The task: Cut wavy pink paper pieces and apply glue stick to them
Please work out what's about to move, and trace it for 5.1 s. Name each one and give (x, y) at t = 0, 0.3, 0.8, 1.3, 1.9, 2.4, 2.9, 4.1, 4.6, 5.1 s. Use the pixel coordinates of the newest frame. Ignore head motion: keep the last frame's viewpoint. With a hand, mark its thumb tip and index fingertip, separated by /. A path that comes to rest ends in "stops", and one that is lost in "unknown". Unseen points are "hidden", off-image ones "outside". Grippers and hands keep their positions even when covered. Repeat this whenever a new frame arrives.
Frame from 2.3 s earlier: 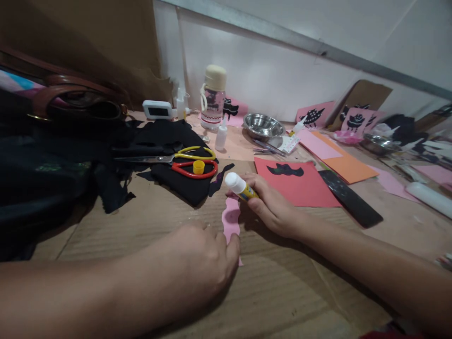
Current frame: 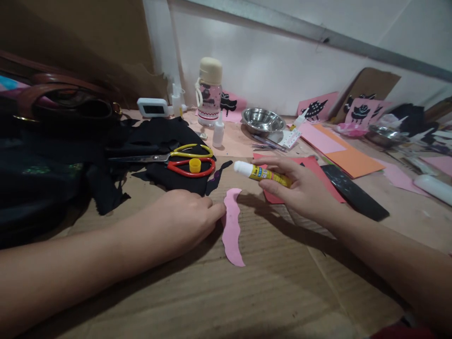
yellow and white glue stick: (262, 174) (261, 195) (257, 201) (260, 197) (265, 183) (262, 184) (259, 186) (263, 186) (261, 191) (260, 194)
left hand: (210, 212)/(214, 213) (205, 214)/(212, 219) (203, 229)/(216, 234) (205, 230)/(216, 236) stops
right hand: (257, 179)/(251, 164) (255, 194)/(251, 193) (250, 197)/(251, 202) (254, 189)/(254, 198) (261, 174)/(259, 179) (258, 178)/(255, 183) (252, 181)/(254, 186) (254, 183)/(252, 188) (252, 188)/(251, 192) (251, 192)/(249, 194)

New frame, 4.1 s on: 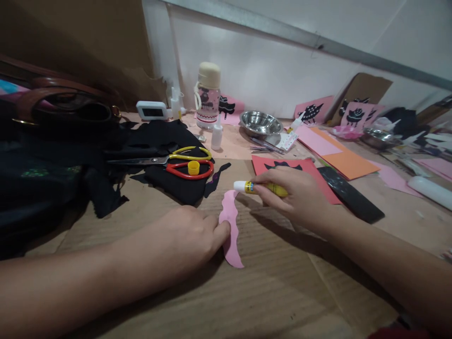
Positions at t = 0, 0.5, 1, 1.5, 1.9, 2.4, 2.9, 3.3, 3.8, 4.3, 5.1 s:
yellow and white glue stick: (261, 188) (259, 193) (258, 196) (258, 207) (262, 196) (258, 183) (260, 201) (258, 215) (262, 209) (252, 230) (253, 223)
right hand: (252, 185)/(250, 190) (250, 190)/(249, 194) (249, 194)/(248, 196) (253, 203)/(247, 207) (255, 193)/(252, 198) (258, 194)/(245, 181) (245, 222)/(244, 215) (246, 229)/(241, 222) (249, 226)/(245, 217) (246, 236)/(239, 228) (251, 233)/(243, 225)

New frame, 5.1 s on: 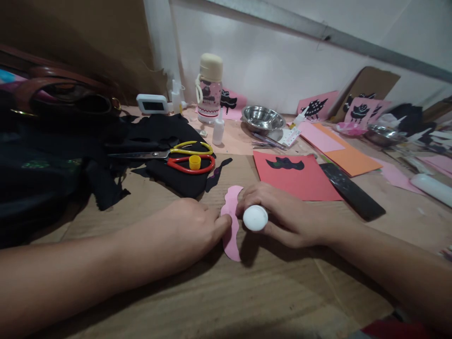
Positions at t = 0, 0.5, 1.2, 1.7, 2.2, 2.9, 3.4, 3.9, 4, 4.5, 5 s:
yellow and white glue stick: (255, 217) (253, 221) (250, 247) (252, 253) (257, 191) (262, 217) (262, 242) (257, 239) (259, 242) (282, 245) (265, 251)
left hand: (209, 222)/(214, 235) (211, 224)/(212, 237) (212, 226)/(214, 235) (212, 224)/(215, 234) (217, 223)/(214, 230) (216, 224)/(224, 227) stops
right hand: (252, 227)/(245, 219) (250, 228)/(244, 219) (252, 233)/(245, 231) (250, 234)/(244, 230) (255, 201)/(242, 184) (255, 219)/(261, 218) (253, 247)/(261, 243) (248, 249)/(256, 241) (249, 252)/(257, 247) (270, 247)/(279, 245) (256, 268)/(259, 257)

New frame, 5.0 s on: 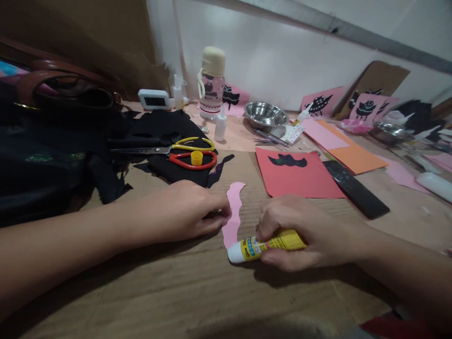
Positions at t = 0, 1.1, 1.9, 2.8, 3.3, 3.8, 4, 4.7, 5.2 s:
yellow and white glue stick: (266, 246) (275, 236) (256, 221) (252, 218) (258, 211) (255, 209) (254, 192) (264, 215) (271, 213)
left hand: (220, 219)/(225, 220) (220, 220)/(224, 221) (203, 280)/(232, 266) (206, 275)/(234, 252) (212, 273)/(234, 250) (218, 277)/(236, 250) (217, 275)/(235, 251) (218, 279)/(237, 247) (214, 275)/(238, 247)
right hand: (257, 262)/(260, 252) (267, 238)/(279, 238) (249, 214)/(258, 213) (242, 221)/(249, 216) (252, 205)/(259, 209) (249, 204)/(253, 206) (248, 195)/(252, 192) (260, 207)/(264, 211) (263, 206)/(268, 214)

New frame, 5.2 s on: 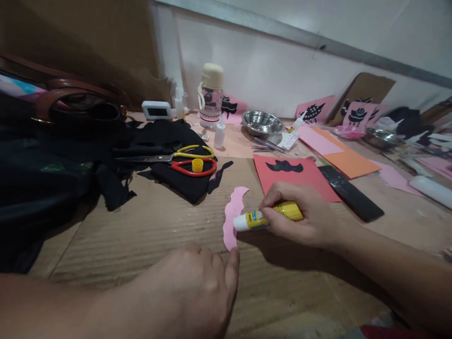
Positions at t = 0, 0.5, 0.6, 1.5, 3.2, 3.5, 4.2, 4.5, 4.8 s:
yellow and white glue stick: (268, 217) (269, 207) (263, 226) (269, 191) (275, 176) (273, 172) (271, 181) (272, 180) (265, 177)
right hand: (261, 210)/(265, 218) (264, 201)/(268, 209) (259, 217)/(263, 223) (263, 188)/(268, 194) (275, 161)/(259, 179) (266, 169)/(259, 173) (271, 164)/(258, 185) (268, 168)/(257, 182) (257, 177)/(257, 179)

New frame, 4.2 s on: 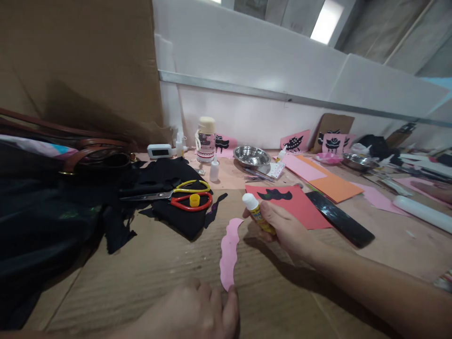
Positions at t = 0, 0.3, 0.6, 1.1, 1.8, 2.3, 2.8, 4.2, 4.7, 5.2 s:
yellow and white glue stick: (258, 214) (259, 213) (253, 210) (258, 208) (252, 223) (250, 233) (237, 246) (232, 222) stops
wavy pink paper piece: (229, 251) (229, 251) (229, 251) (229, 251) (221, 225) (224, 228) (224, 229) (220, 234) stops
left hand: (210, 300)/(227, 295) (211, 305)/(224, 302) (212, 308)/(224, 304) (213, 309)/(227, 300) (220, 253)/(221, 253) (222, 262)/(229, 266) (217, 269)/(224, 271) (226, 218)/(214, 219) (229, 219)/(211, 223) (230, 223)/(214, 220)
right hand: (255, 200)/(249, 217) (253, 203)/(248, 214) (246, 211)/(247, 212) (248, 211)/(251, 211) (248, 222)/(239, 222) (249, 244)/(240, 240) (240, 256)/(232, 248) (244, 241)/(243, 219) (251, 229)/(254, 219) (248, 219)/(254, 215)

